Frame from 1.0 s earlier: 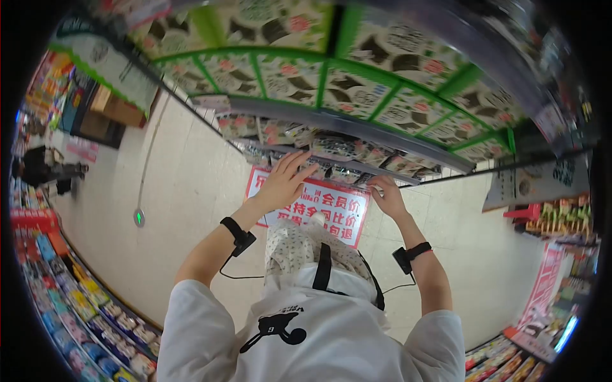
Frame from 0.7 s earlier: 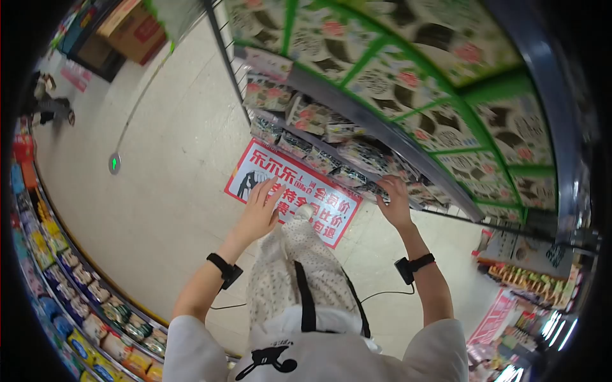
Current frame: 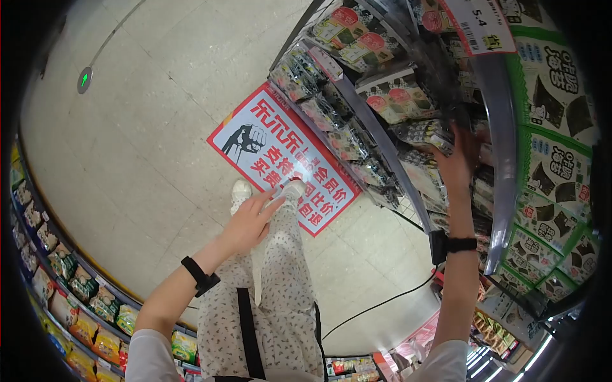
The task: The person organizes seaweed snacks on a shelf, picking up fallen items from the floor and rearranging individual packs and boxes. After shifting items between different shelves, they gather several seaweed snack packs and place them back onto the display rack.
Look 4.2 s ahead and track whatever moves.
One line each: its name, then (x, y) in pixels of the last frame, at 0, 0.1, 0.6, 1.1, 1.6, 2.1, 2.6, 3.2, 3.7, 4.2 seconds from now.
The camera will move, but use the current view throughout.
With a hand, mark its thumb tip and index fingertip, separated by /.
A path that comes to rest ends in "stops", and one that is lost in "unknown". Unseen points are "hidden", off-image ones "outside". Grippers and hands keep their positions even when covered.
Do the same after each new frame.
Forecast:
large seaweed snack multipack: (424, 134) (431, 139) (408, 211) (319, 163) (253, 148) (251, 155) (275, 159) (277, 152) (290, 169) (317, 198)
small seaweed snack pack: hidden hidden hidden (383, 171) (306, 163) (303, 166) (311, 177) (431, 160) (417, 150) (430, 148)
left hand: (265, 224)/(283, 199) (277, 213)/(295, 187) (371, 203)/(361, 157) (308, 177)/(300, 169) (246, 160)/(246, 164) (247, 160)/(244, 161) (271, 165)/(265, 159) (258, 170)/(246, 152) (276, 186)/(266, 176) (296, 211)/(289, 182)
right hand: (433, 149)/(454, 121) (441, 159)/(457, 135) (437, 238)/(443, 229) (391, 181)/(399, 169) (310, 192)/(319, 182) (307, 175)/(303, 180) (320, 188)/(322, 189) (461, 176)/(464, 170) (442, 143)/(446, 131) (401, 155)/(429, 117)

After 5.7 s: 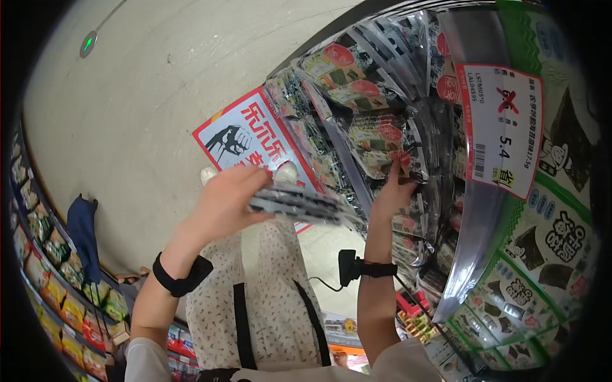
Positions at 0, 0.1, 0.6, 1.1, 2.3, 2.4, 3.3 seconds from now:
large seaweed snack multipack: (299, 203) (306, 195) (386, 194) (430, 182) (464, 166) (465, 168) (464, 200)
left hand: (266, 214)/(268, 185) (273, 205)/(272, 177) (379, 151)/(362, 85) (389, 111)/(361, 55) (398, 195)/(415, 167) (395, 194)/(415, 166) (308, 273)/(324, 263)
right hand: (397, 161)/(406, 164) (398, 168)/(410, 168) (404, 225)/(433, 205) (458, 212)/(459, 194) (449, 185)/(449, 181) (450, 188)/(449, 184) (431, 242)/(441, 234)

